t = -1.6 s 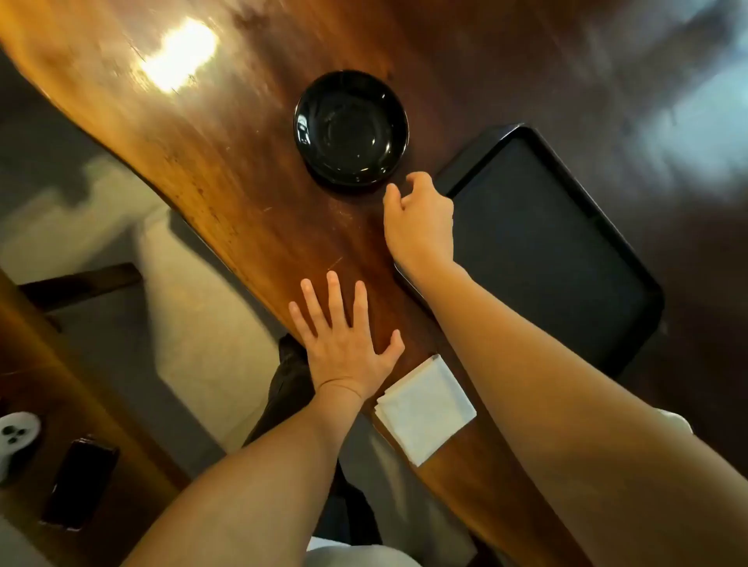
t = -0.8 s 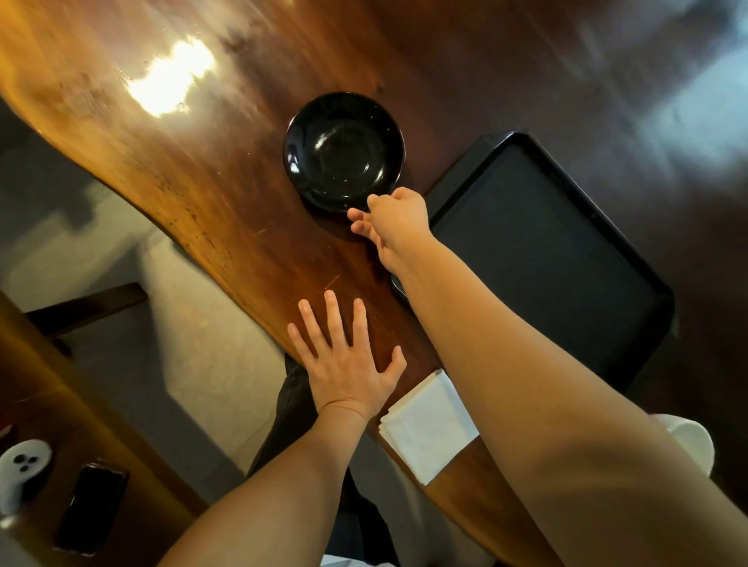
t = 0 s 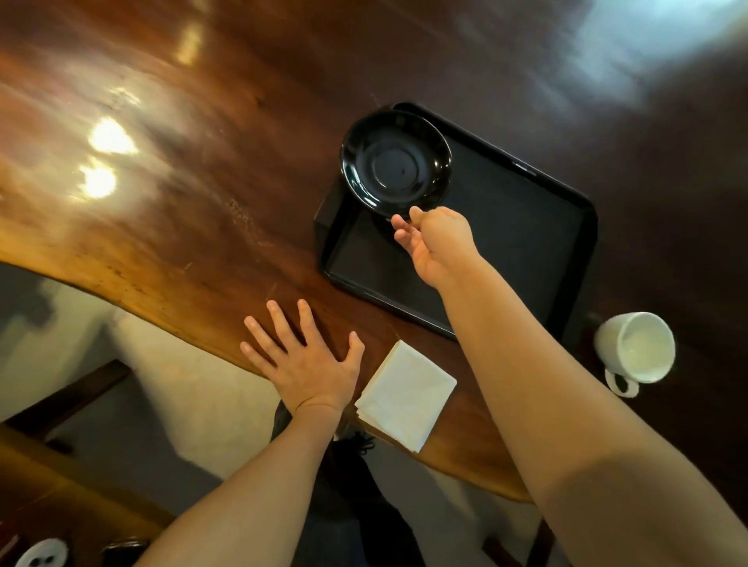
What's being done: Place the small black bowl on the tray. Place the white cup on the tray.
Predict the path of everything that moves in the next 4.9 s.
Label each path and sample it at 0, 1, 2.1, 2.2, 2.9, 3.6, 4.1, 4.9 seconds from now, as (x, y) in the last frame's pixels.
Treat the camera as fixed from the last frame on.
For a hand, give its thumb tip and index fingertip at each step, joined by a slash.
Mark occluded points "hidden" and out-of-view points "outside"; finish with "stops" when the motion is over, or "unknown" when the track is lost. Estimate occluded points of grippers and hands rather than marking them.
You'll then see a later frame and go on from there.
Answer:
small black bowl: (396, 163) (435, 179) stops
white cup: (635, 348) (635, 348) (653, 362) (650, 359) (634, 365) (639, 304) (562, 262) (561, 230)
left hand: (351, 330)/(297, 305) (349, 334)/(296, 306) (367, 335)/(341, 299) stops
right hand: (410, 219)/(423, 212) (433, 231)/(431, 229) (662, 376)/(676, 377) (651, 378)/(662, 378) (614, 379)/(598, 378) (624, 328)/(615, 331) (559, 283)/(553, 291) (559, 248)/(548, 260)

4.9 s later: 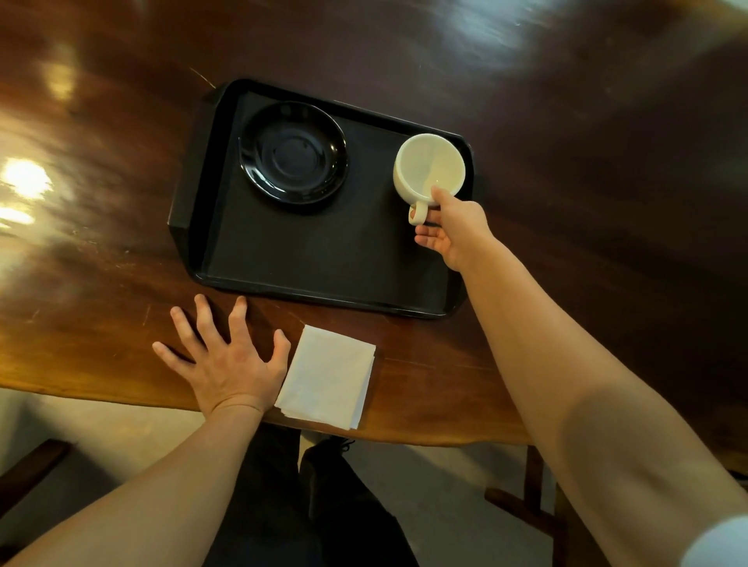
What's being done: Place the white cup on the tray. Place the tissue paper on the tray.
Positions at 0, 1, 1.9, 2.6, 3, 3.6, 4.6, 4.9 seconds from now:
white cup: (429, 172) (430, 170) (430, 170) (430, 170) (430, 170) (430, 170) (450, 146) (453, 144)
folded white tissue paper: (327, 376) (327, 376) (326, 385) (360, 276) (355, 248) (353, 258) stops
right hand: (434, 190)/(429, 205) (375, 285)/(377, 273) (339, 370)/(336, 351) (379, 282)/(371, 251) (372, 258)/(368, 233) (421, 220)/(421, 223) (439, 184)/(428, 191) (438, 178)/(430, 187)

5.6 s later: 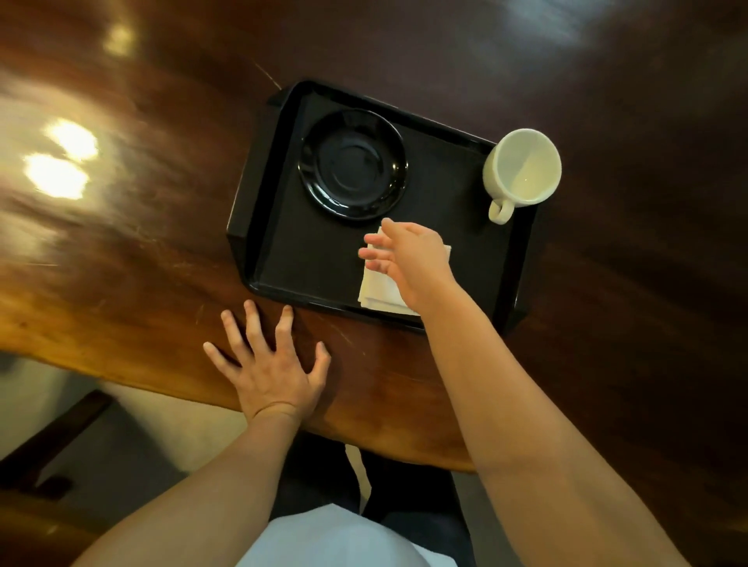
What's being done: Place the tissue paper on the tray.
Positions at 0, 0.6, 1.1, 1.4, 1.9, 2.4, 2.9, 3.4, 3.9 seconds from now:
small black bowl: (353, 165) (352, 163) (340, 140) stops
folded white tissue paper: (395, 278) (395, 278) (395, 278) (395, 278) (395, 278) (396, 278) (405, 258) (413, 266) (401, 257)
right hand: (385, 224)/(380, 229) (383, 210)/(383, 211) (375, 188)/(376, 188) (375, 186)/(377, 186) (423, 246)/(421, 223) (424, 268)/(423, 253) (442, 249)/(444, 243) (448, 280)/(457, 270) (438, 275)/(451, 270)

